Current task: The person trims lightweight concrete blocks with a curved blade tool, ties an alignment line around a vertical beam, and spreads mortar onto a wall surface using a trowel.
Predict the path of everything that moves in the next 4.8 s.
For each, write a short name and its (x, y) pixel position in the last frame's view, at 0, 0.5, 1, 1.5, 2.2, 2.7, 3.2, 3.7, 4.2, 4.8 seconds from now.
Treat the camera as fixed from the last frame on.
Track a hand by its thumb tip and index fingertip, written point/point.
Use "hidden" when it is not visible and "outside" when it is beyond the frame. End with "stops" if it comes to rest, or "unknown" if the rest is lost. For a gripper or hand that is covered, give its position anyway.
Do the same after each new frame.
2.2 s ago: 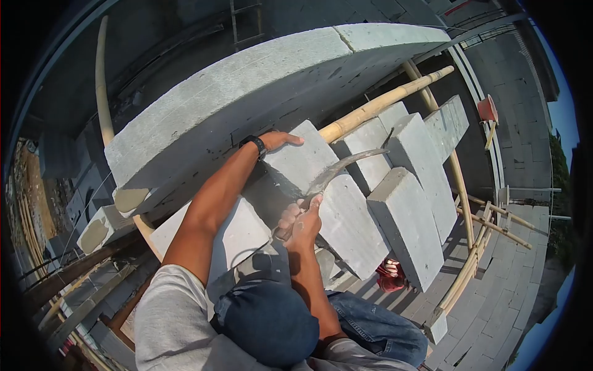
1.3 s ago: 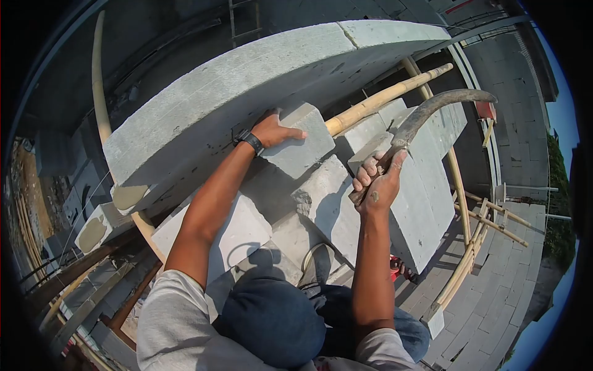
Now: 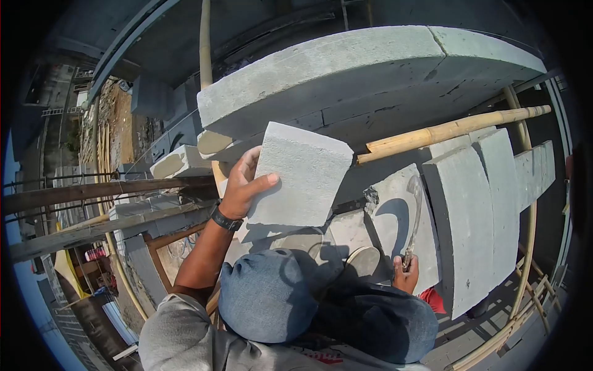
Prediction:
curved sickle blade: (415, 215) (351, 162) (249, 187) (315, 207) (315, 207) (315, 207) (315, 207) hidden hidden hidden
small square concrete block offcut: (298, 176) (256, 197) (260, 201) (260, 201) (260, 201) (260, 201) (260, 201) hidden hidden hidden
long concrete block with chipped end: (403, 227) (403, 227) (403, 227) (407, 229) (397, 241) (403, 218) (412, 199) (414, 228) (412, 238) (412, 238)
left hand: (275, 177)/(272, 148) (222, 195)/(227, 193) (158, 177)/(170, 161) (370, 198)/(376, 163) (417, 195)/(398, 197) (411, 176)/(394, 189) (293, 158)/(279, 130) (387, 236)/(404, 196) (409, 270)/(450, 257) (411, 266)/(447, 257)
right hand: (398, 257)/(401, 262) (361, 215)/(372, 211) (290, 218)/(296, 196) (428, 278)/(427, 282) (431, 292)/(413, 289) (392, 266)/(435, 231) (418, 244)/(442, 224) (407, 265)/(443, 231) outside outside

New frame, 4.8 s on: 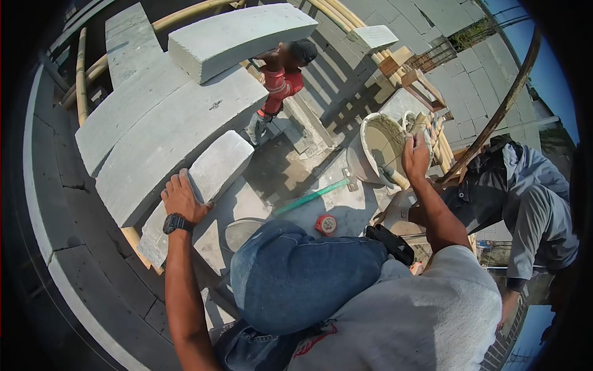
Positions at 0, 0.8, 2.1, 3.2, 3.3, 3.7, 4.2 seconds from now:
mortar trowel with pale handle: (393, 173) (393, 159) (278, 160) (287, 180) (275, 179) (279, 169) (265, 178)
right hand: (409, 135)/(411, 140) (388, 175)/(394, 175) (292, 195)/(292, 180) (294, 213)/(292, 201) (283, 207)/(281, 196) (293, 211)/(290, 188) (266, 208)/(270, 189)

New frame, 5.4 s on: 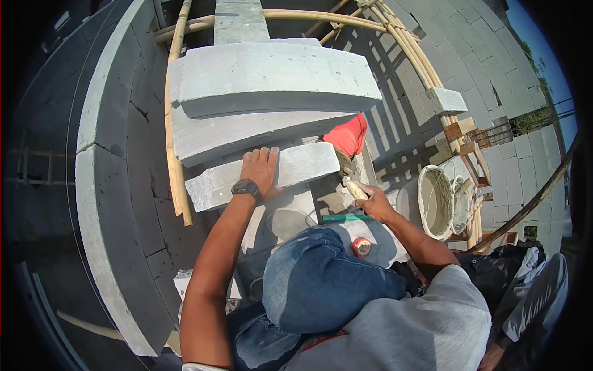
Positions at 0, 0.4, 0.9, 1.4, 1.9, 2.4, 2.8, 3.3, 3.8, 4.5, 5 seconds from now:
long concrete block with chipped end: (264, 174) (264, 174) (264, 174) (264, 174) (264, 174) (240, 175) (231, 187) (184, 216) outside outside outside
mortar trowel with pale handle: (346, 172) (368, 161) (331, 188) (468, 194) (442, 195) hidden hidden hidden hidden hidden hidden
left hand: (278, 190)/(274, 149) (278, 194)/(276, 153) (279, 190)/(276, 148) (278, 189)/(274, 147) (276, 189)/(275, 146) (263, 218)/(255, 179) (206, 312)/(172, 288) (225, 369)/(219, 369) outside/(183, 369) outside outside/(189, 366)
right hand: (356, 204)/(354, 186) (371, 204)/(374, 183) (315, 212)/(317, 209) (444, 225)/(457, 214) (427, 226)/(434, 216) (291, 197)/(258, 147) (260, 213)/(237, 171) (188, 284)/(116, 207) unknown

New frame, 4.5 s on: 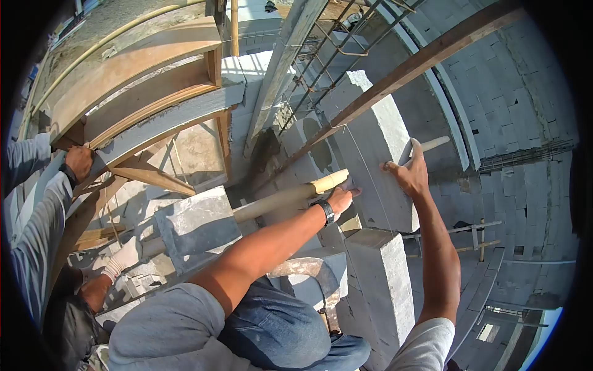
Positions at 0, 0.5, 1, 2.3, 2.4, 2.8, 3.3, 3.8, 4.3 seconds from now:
long concrete block with chipped end: (375, 153) (354, 167) (346, 170) (347, 172) (350, 172) (352, 179) stops
left hand: (357, 190)/(350, 178) (350, 199)/(342, 195) (340, 205)/(334, 196) (329, 189)/(333, 185) (332, 189)/(331, 187) (340, 205)/(333, 188) (339, 211)/(331, 186) (337, 215)/(326, 187) (333, 215)/(329, 193)
right hand: (386, 167)/(412, 141) (363, 186)/(389, 159) (356, 190)/(384, 164) (357, 196)/(384, 168) (356, 196)/(383, 168) (362, 206)/(385, 172) (372, 226)/(384, 200) stops

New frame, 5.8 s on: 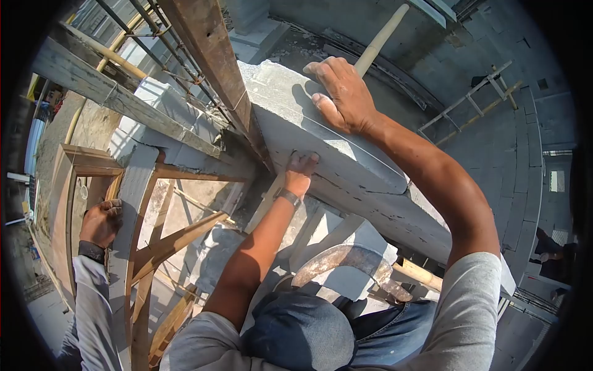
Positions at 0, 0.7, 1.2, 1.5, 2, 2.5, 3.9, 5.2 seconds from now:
thin white alignment string: (310, 116) (310, 116) (310, 116) (310, 116) (310, 116) (310, 116) (247, 106) (274, 115)
left hand: (315, 152)/(311, 155) (324, 168)/(313, 154) (306, 176)/(297, 163) (266, 180)/(255, 171) (246, 113)/(222, 96) (184, 79)/(184, 78) (182, 64)/(182, 67) (187, 50)/(176, 62)
right hand: (317, 96)/(309, 69) (400, 121)/(393, 83) (449, 218)/(453, 202) (369, 257)/(364, 244) (332, 160)/(333, 138) (289, 133)/(296, 108) (246, 122)/(260, 92) (299, 145)/(313, 106)

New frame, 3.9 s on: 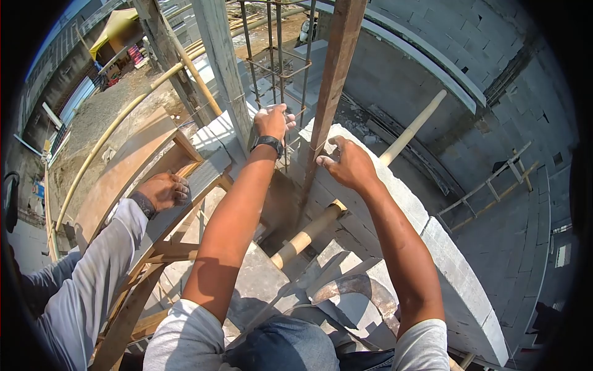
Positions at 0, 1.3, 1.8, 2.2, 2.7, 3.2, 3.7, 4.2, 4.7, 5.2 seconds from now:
thin white alignment string: (322, 151) (347, 160) (351, 181) (332, 158) (330, 135) (331, 125) (311, 169) (335, 138) (340, 102) (346, 97)
left hand: (283, 104)/(279, 106) (286, 95)/(273, 100) (257, 95)/(263, 97) (274, 95)/(290, 93) (297, 70)/(318, 75) (313, 95)/(322, 102) (295, 141)/(303, 147) (302, 114)/(300, 120) (300, 83)/(298, 89) (296, 78)/(300, 85)
right hand: (323, 161)/(335, 144) (357, 183)/(370, 161) (353, 191)/(365, 173) (335, 165)/(347, 154) (340, 122)/(332, 116) (343, 114)/(340, 115) (321, 196)/(320, 185) (354, 157)/(355, 148) (357, 115)/(363, 122) (354, 106)/(366, 115)

